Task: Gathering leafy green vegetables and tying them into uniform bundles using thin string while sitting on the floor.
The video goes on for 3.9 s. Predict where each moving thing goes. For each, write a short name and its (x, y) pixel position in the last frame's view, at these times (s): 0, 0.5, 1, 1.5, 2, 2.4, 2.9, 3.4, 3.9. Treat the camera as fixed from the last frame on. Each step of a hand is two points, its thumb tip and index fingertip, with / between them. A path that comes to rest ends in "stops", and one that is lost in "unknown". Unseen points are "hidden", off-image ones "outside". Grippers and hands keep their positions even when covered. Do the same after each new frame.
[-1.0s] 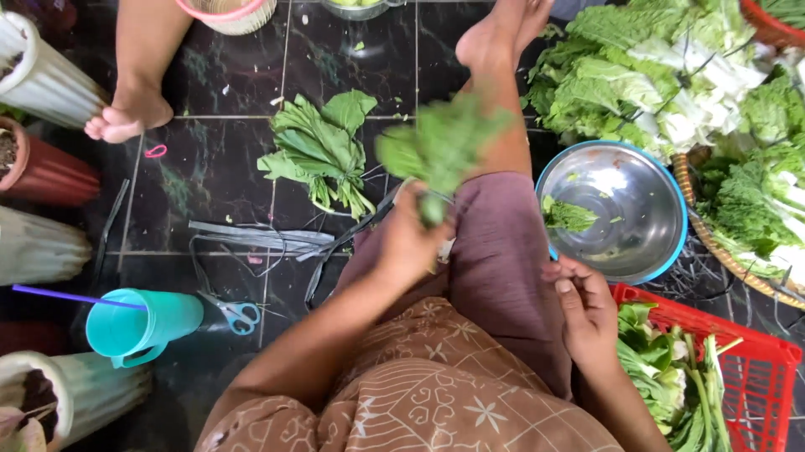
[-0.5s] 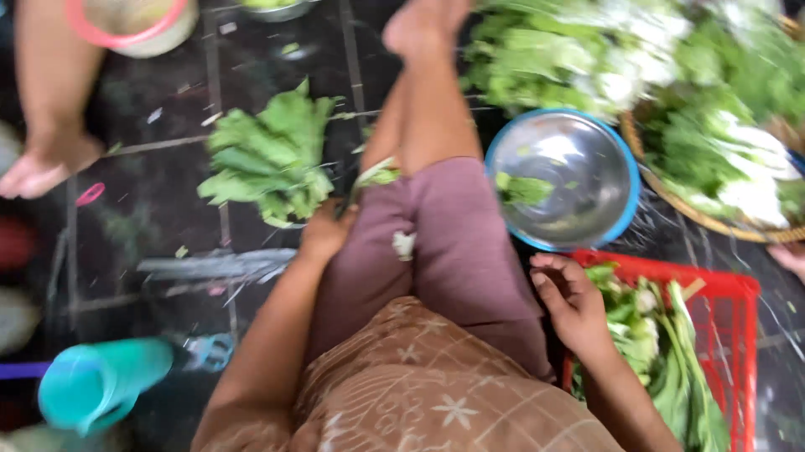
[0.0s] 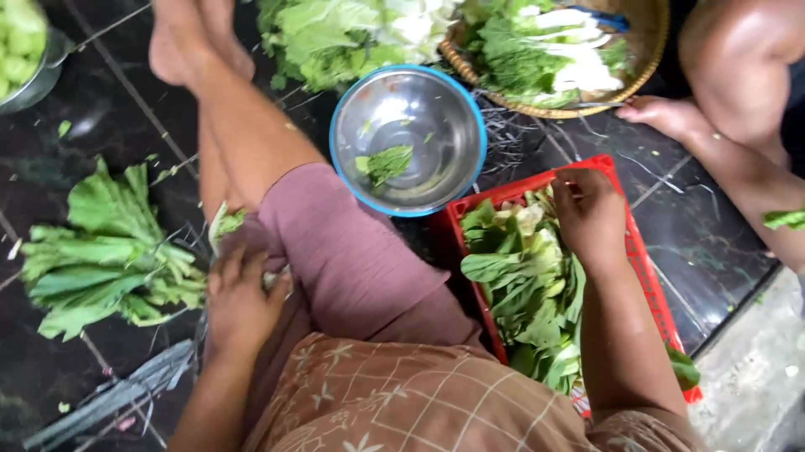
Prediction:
thin dark string: hidden hidden hidden hidden hidden hidden hidden (493, 99) (259, 290)
left hand: (286, 278)/(265, 256) (282, 277)/(265, 253) (283, 273)/(266, 250) (304, 259)/(292, 235) (363, 310)/(366, 304) (367, 311)/(371, 305) (373, 302)/(377, 295) (370, 306)/(376, 296) (285, 287)/(292, 260)
right hand: (556, 184)/(559, 176) (536, 141)/(537, 134) (486, 103)/(492, 108) (428, 161)/(414, 178) (350, 322)/(329, 319) (483, 162)/(473, 161) (492, 110)/(492, 110) (497, 91)/(494, 90) (306, 308)/(278, 319)

